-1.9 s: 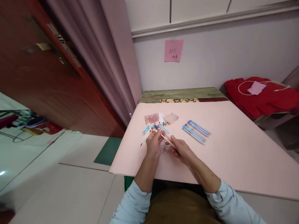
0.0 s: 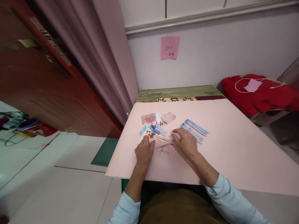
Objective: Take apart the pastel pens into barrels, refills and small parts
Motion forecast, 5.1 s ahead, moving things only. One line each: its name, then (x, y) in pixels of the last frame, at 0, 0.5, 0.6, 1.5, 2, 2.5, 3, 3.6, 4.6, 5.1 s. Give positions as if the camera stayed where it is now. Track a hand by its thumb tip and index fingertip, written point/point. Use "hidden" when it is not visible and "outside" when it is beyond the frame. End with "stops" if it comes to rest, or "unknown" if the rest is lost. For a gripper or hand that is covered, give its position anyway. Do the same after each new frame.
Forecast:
light blue pen: (192, 134) (189, 132) (185, 130) (162, 139) (160, 135) (162, 136) (164, 133) (168, 136) (164, 137) hidden
light blue pen: (192, 133) (192, 133) (192, 133) (192, 133) (192, 133) (192, 133) (192, 133) (192, 133) (174, 108) (154, 103)
left hand: (153, 141)/(149, 139) (141, 137)/(141, 138) (145, 136)/(146, 136) (161, 132)/(161, 134) (158, 127)/(158, 128) (154, 125)/(147, 124) (157, 129)/(153, 127) (148, 128)/(146, 129) (136, 129)/(139, 128) (145, 125)/(147, 125)
right hand: (175, 134)/(174, 133) (194, 136)/(195, 138) (186, 136)/(187, 138) (166, 136)/(162, 148) (163, 132)/(161, 143) (163, 140)/(168, 142) (165, 134)/(167, 134) (173, 131)/(174, 132) (184, 130)/(185, 132) (165, 131)/(165, 133)

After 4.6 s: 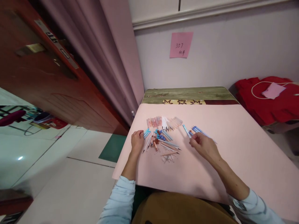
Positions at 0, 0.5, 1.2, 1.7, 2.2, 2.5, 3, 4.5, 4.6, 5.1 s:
light blue pen: (188, 134) (171, 141) (166, 141) (169, 140) (169, 142) (171, 143) (172, 145) hidden hidden hidden
periwinkle blue pen: (200, 140) (200, 140) (200, 140) (200, 140) (200, 140) (200, 140) (200, 140) (197, 137) (197, 137) (169, 139)
left hand: (142, 133)/(145, 132) (152, 133)/(154, 132) (165, 134)/(165, 135) (168, 133)/(166, 132) (165, 133)/(155, 125) (161, 133)/(153, 126) (160, 140)/(157, 134) (148, 137)/(149, 135) (144, 137)/(145, 135) (168, 136)/(169, 133)
right hand: (192, 140)/(193, 142) (173, 144)/(172, 143) (165, 150)/(168, 151) (170, 143)/(173, 147) (169, 146)/(174, 147) (171, 145)/(173, 146) (175, 146)/(175, 146) (202, 142)/(205, 143) (203, 142)/(205, 144) (170, 140)/(171, 144)

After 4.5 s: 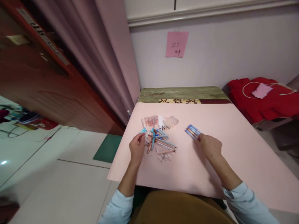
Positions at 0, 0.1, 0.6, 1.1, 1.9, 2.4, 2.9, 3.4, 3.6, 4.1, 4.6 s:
periwinkle blue pen: (192, 136) (192, 136) (165, 138) (164, 139) (166, 140) (166, 143) (167, 143) (166, 144) (166, 143) (167, 144) (177, 146)
left hand: (144, 136)/(145, 134) (140, 136)/(140, 134) (164, 134)/(165, 132) (163, 135)/(163, 133) (167, 134)/(166, 135) (166, 135)/(157, 125) (165, 135)/(156, 125) (162, 135)/(154, 126) (162, 135)/(154, 127) (157, 136)/(150, 128) (151, 136)/(145, 127)
right hand: (197, 140)/(200, 141) (198, 140)/(200, 142) (166, 139)/(167, 142) (166, 141)/(163, 149) (167, 141)/(168, 151) (167, 140)/(163, 147) (167, 139)/(164, 147) (166, 139)/(165, 148) (164, 144)/(167, 148) (171, 147)/(172, 146) (180, 147)/(182, 147)

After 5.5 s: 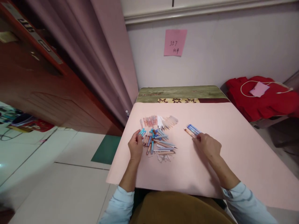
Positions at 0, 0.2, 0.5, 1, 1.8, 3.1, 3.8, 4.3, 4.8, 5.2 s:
peach pen: (191, 134) (188, 134) (165, 144) (165, 144) (169, 146) (169, 146) (164, 143) hidden hidden hidden
periwinkle blue pen: (193, 131) (193, 131) (193, 131) (193, 131) (193, 131) (193, 131) (193, 131) (196, 135) (196, 134) (164, 150)
left hand: (141, 135)/(141, 131) (136, 134)/(135, 130) (162, 137)/(163, 132) (163, 139)/(164, 136) (165, 138)/(155, 125) (157, 140)/(154, 130) (156, 141)/(151, 131) (144, 136)/(143, 136) (141, 136)/(142, 138) (161, 138)/(162, 134)
right hand: (195, 137)/(198, 138) (192, 136)/(195, 139) (166, 140)/(165, 147) (166, 145)/(166, 153) (165, 150)/(169, 150) (172, 146)/(173, 145) (165, 145)/(165, 143) (199, 137)/(202, 137) (200, 138)/(200, 139) (166, 146)/(164, 149)

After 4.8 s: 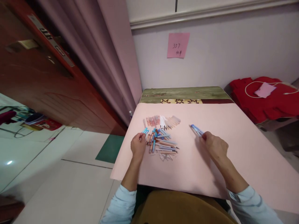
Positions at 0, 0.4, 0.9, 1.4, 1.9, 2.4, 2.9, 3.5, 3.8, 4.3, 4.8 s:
periwinkle blue pen: (198, 132) (167, 142) (166, 146) (167, 142) (167, 145) (168, 147) (170, 144) (170, 140) (169, 139) (167, 140) hidden
periwinkle blue pen: (199, 131) (199, 131) (199, 131) (199, 131) (199, 131) (199, 131) (199, 131) (199, 131) (199, 131) (198, 131) (175, 133)
left hand: (145, 135)/(146, 136) (164, 135)/(165, 132) (163, 139)/(163, 136) (165, 136)/(161, 129) (163, 135)/(154, 126) (162, 135)/(153, 127) (158, 134)/(151, 127) (151, 134)/(146, 129) (148, 135)/(147, 135) (148, 136)/(149, 138) (160, 134)/(161, 132)
right hand: (203, 137)/(203, 139) (169, 143)/(167, 147) (168, 145)/(166, 151) (168, 145)/(168, 149) (169, 142)/(166, 151) (168, 141)/(166, 151) (171, 147)/(174, 147) (172, 140)/(172, 141) (174, 140)/(173, 140) (204, 135)/(205, 135) (179, 139)/(179, 142)

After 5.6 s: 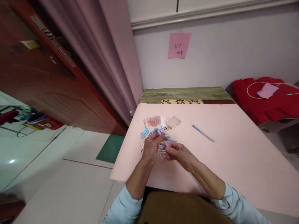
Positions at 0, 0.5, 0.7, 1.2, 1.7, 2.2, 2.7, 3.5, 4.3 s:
periwinkle blue pen: (165, 143) (167, 142) (168, 146) (168, 147) (173, 143) (174, 139) (190, 145) (162, 137) (167, 141)
left hand: (165, 135)/(164, 135) (167, 136)/(157, 124) (166, 135)/(156, 125) (165, 135)/(156, 126) (158, 134)/(151, 127) (160, 140)/(158, 131) (151, 136)/(144, 128) (147, 138)/(146, 139) (140, 142)/(142, 139)
right hand: (166, 148)/(167, 152) (168, 148)/(170, 150) (170, 142)/(165, 150) (168, 143)/(166, 152) (174, 143)/(175, 143) (177, 141)/(176, 141) (192, 145)/(192, 145) (162, 140)/(164, 139) (207, 136)/(206, 136)

